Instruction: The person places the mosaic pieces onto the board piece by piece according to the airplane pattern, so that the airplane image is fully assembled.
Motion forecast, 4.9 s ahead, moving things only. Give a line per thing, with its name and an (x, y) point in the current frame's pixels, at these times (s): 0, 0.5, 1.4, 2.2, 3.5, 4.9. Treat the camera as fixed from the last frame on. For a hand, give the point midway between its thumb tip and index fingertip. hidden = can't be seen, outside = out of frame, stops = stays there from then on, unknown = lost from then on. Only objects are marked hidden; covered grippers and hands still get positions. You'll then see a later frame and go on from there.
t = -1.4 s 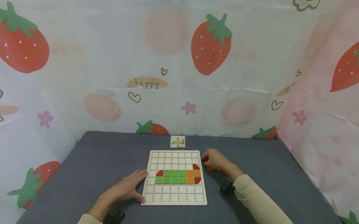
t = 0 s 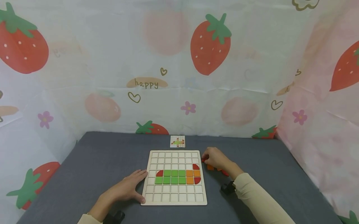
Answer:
red quarter-circle mosaic piece: (205, 159) (205, 156) (198, 153) (184, 155) (157, 172) (150, 180)
right hand: (200, 157) (200, 156) (192, 153) (180, 155) (156, 169) (150, 177)

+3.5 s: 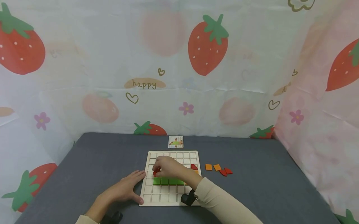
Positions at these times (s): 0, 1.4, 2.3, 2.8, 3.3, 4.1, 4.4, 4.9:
red quarter-circle mosaic piece: (155, 172) (148, 181) stops
right hand: (154, 169) (148, 178) (149, 178) (150, 172) (161, 163) (185, 152) (194, 153) (205, 159)

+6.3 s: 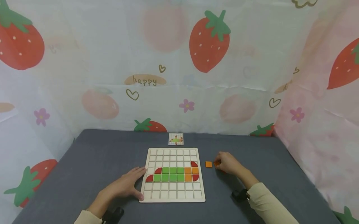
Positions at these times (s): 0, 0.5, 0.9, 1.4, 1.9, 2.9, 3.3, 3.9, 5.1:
orange square mosaic piece: (217, 164) (217, 163) (217, 163) (217, 161) (216, 159) (199, 153) (190, 154) (179, 157) (173, 162)
right hand: (211, 162) (210, 162) (210, 161) (210, 160) (207, 158) (191, 153) (184, 153) (173, 157) (169, 161)

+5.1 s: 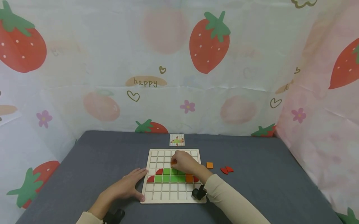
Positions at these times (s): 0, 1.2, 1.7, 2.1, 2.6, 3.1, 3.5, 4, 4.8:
right hand: (170, 162) (174, 157) (188, 154) (201, 155) (213, 159) (220, 163) (221, 166) stops

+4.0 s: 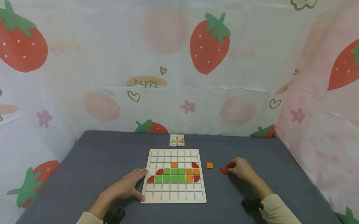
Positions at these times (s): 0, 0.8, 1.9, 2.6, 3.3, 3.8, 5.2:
red quarter-circle mosaic piece: (229, 167) (230, 167) (230, 166) (230, 166) (227, 160) (214, 154) (180, 155)
right hand: (222, 165) (222, 166) (222, 166) (222, 166) (220, 161) (207, 154) (176, 154)

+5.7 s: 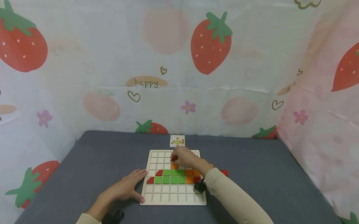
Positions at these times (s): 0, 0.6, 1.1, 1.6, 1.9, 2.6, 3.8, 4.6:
right hand: (171, 158) (172, 158) (175, 154) (187, 153) (194, 155) (203, 162) (204, 164) (202, 166)

